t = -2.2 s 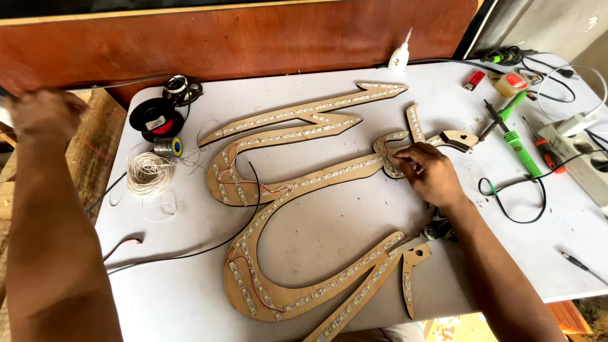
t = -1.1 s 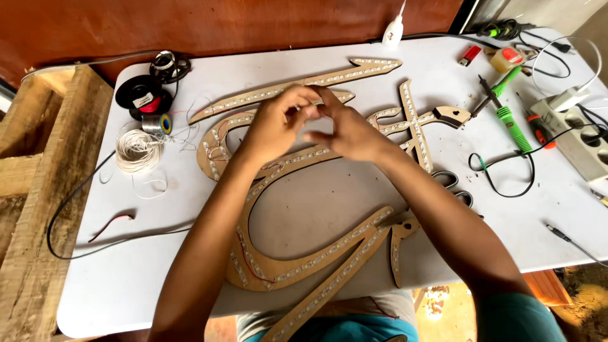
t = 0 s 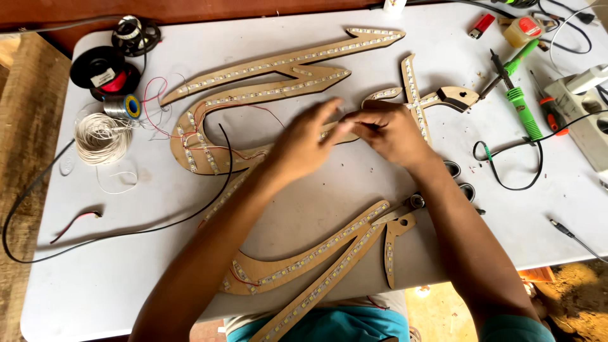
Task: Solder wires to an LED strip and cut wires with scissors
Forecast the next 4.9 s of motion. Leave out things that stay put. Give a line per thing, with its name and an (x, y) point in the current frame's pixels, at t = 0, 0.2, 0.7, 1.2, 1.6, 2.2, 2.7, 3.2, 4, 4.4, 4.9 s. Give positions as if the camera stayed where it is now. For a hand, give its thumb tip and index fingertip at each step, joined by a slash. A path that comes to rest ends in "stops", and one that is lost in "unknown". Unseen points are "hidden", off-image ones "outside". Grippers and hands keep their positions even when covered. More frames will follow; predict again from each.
green soldering iron with ribbed grip: (515, 96) (515, 96) (515, 96) (515, 96) (515, 96) (515, 96) (513, 94) (473, 48) (412, 51) (394, 49) (387, 66)
thin red wire: (258, 107) (257, 111) (258, 110) (256, 108) (260, 109) (255, 112) (248, 114) (242, 110) (237, 108) (241, 107) (242, 108)
left hand: (340, 120)/(334, 96) (354, 127)/(357, 118) (346, 117)/(354, 111) (346, 112)/(349, 110) (348, 117)/(350, 114) (345, 119)/(345, 119) (332, 112)/(334, 112) (323, 87)/(324, 89) (311, 69)/(311, 70) (311, 75)/(313, 77) (313, 74)/(314, 77)
right hand: (346, 124)/(346, 123) (352, 120)/(355, 115) (352, 109)/(355, 105) (352, 116)/(364, 96) (356, 110)/(368, 95) (416, 93)/(420, 76) (505, 110)/(539, 114) (485, 54)/(493, 31) (440, 24)/(433, 52) (415, 38)/(408, 55) (409, 50)/(408, 64)

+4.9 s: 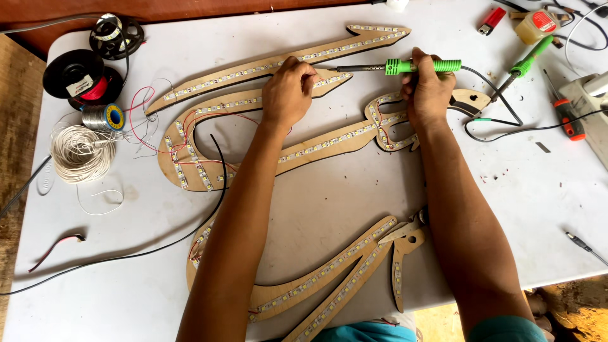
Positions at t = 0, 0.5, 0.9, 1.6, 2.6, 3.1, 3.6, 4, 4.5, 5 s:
right hand: (418, 50)/(416, 65) (416, 51)/(415, 69) (413, 53)/(415, 72) (409, 56)/(409, 71) (408, 58)/(409, 70) (407, 59)/(406, 69) (408, 58)/(407, 70) (408, 58)/(409, 69) (411, 58)/(412, 70) (420, 56)/(420, 67)

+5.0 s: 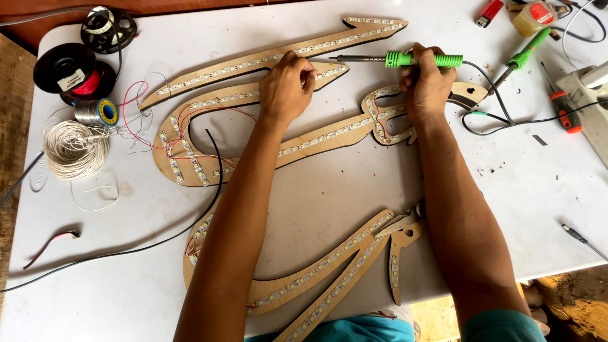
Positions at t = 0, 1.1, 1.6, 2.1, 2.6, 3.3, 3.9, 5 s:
green soldering iron with ribbed grip: (394, 60) (406, 53) (482, 31) (543, 66) (530, 80) (522, 87) stops
left hand: (308, 75)/(310, 75) (293, 68)/(293, 70) (300, 69)/(302, 71) (300, 69)/(302, 70) (302, 71)/(303, 68) (300, 72)/(302, 69) (299, 73)/(300, 73) (302, 68)/(303, 73)
right hand: (417, 48)/(417, 60) (429, 42)/(429, 58) (504, 29)/(491, 41) (582, 71)/(551, 71) (567, 92)/(535, 91) (365, 54)/(364, 46) (313, 73)/(310, 71) (314, 77)/(314, 72)

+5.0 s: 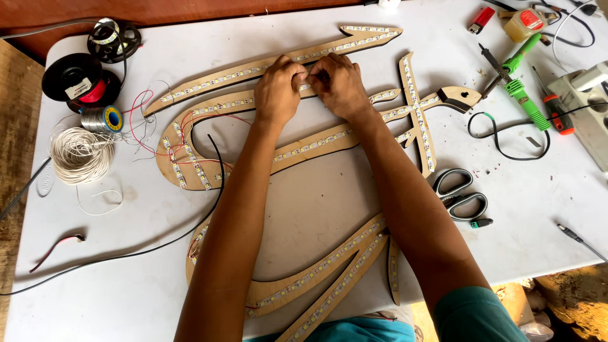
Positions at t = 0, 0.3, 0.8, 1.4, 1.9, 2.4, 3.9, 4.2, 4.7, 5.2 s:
right hand: (314, 81)/(314, 76) (315, 81)/(314, 77) (314, 83)/(315, 77) (314, 83)/(315, 77) (315, 83)/(315, 77) (317, 80)/(317, 77) (311, 73)/(313, 72) (310, 75)/(313, 73) (333, 53)/(332, 50) (521, 91)/(522, 85)

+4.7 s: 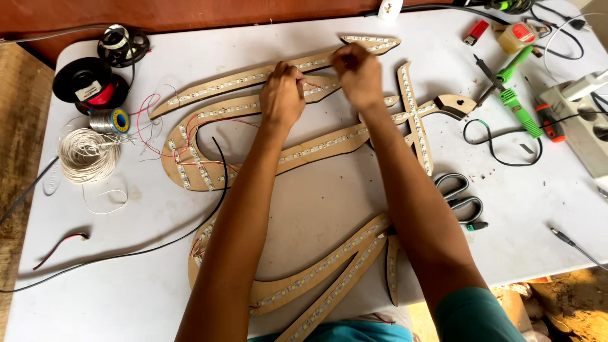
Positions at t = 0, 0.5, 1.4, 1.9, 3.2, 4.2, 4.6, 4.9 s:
green soldering iron with ribbed grip: (508, 98) (510, 93) (448, 52) (384, 30) (359, 57) stops
right hand: (333, 61)/(332, 59) (513, 99)/(515, 94) (453, 33)/(460, 27) outside/(407, 25) (370, 33)/(374, 51) stops

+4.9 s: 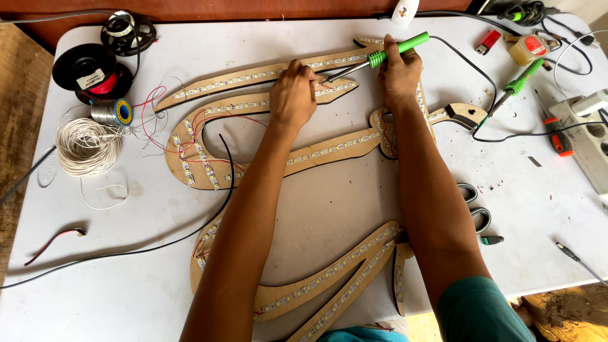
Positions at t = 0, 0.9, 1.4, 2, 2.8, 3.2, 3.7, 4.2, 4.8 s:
green soldering iron with ribbed grip: (377, 59) (380, 58) (384, 55) (465, 45) (532, 117) stops
thin red wire: (247, 118) (247, 118) (248, 117) (243, 116) (236, 118) (230, 118) (212, 114) (202, 112) (200, 113)
left hand: (311, 83)/(312, 81) (310, 83)/(312, 82) (311, 82)/(312, 81) (312, 81)/(313, 80) (309, 84)/(306, 81) (304, 81)/(302, 78) (278, 64)/(284, 66) (269, 67)/(273, 72) (266, 70)/(268, 72)
right hand: (387, 34)/(391, 54) (389, 34)/(396, 54) (394, 33)/(399, 55) (497, 39)/(487, 55) (564, 127)/(532, 126) (563, 117)/(528, 114) (372, 77)/(370, 72) (309, 85)/(296, 77) (300, 81)/(298, 80)

